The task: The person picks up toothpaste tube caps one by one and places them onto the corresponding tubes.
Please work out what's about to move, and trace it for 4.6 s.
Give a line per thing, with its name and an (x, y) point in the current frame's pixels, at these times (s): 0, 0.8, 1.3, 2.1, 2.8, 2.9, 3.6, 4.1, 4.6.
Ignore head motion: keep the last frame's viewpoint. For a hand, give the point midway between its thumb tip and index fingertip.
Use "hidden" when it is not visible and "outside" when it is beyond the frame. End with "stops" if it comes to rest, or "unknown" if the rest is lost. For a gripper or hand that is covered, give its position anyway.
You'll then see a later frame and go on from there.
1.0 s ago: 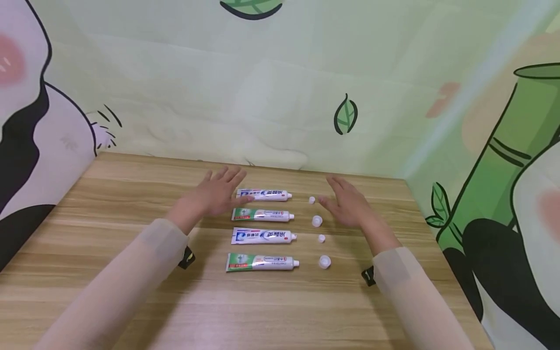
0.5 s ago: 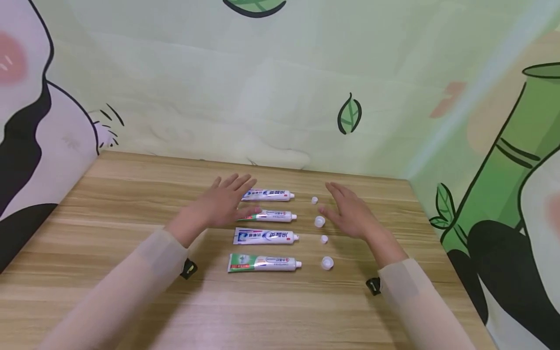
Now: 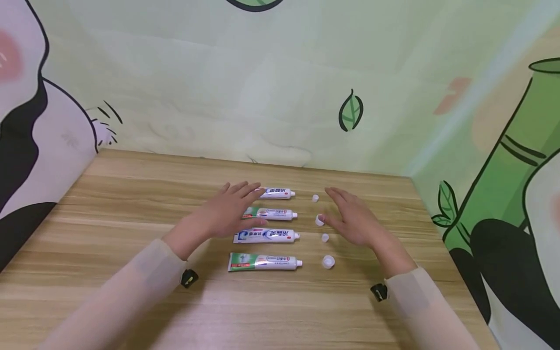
green and white toothpaste tube: (265, 262) (265, 262) (265, 262) (265, 262) (265, 262) (265, 262) (266, 262) (267, 260) (266, 249)
large white toothpaste cap: (328, 262) (328, 262) (328, 262) (328, 262) (328, 262) (328, 262) (328, 263) (326, 257) (321, 248)
left hand: (265, 203) (270, 219) (271, 231) (272, 250) (271, 256) (271, 257) (269, 258) (269, 256) (269, 244)

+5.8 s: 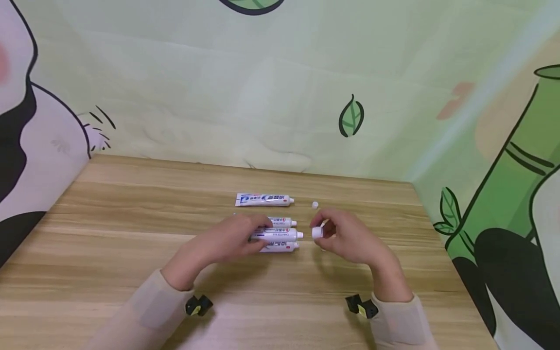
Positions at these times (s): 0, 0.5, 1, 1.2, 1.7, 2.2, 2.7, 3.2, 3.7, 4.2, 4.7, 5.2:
large white toothpaste cap: (318, 232) (320, 226) (315, 223) (315, 223) (312, 224) (311, 226) (308, 228) (306, 228) (304, 227) stops
right hand: (309, 230) (309, 222) (301, 223) (301, 222) (303, 224) (301, 224) (298, 227) stops

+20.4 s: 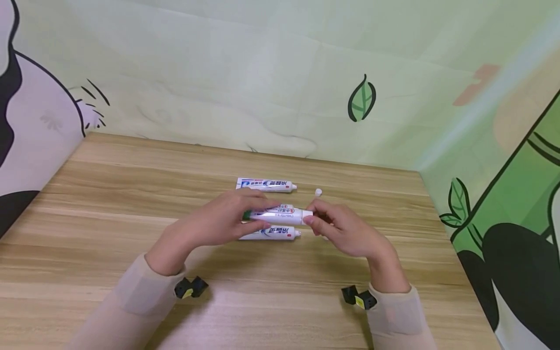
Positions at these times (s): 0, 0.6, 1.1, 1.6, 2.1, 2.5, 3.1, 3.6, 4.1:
green and white toothpaste tube: (266, 215) (271, 211) (274, 209) (274, 207) (273, 207) (272, 213) (272, 226) (271, 235) (270, 241)
large white toothpaste cap: (307, 216) (314, 216) (319, 214) (319, 214) (318, 214) (316, 218) (316, 229) (314, 237) (310, 244)
left hand: (272, 213) (265, 212) (257, 207) (255, 204) (255, 203) (253, 211) (257, 223) (257, 229) (254, 236)
right hand: (302, 219) (307, 219) (312, 218) (313, 217) (311, 218) (310, 223) (307, 229) (301, 236) (298, 243)

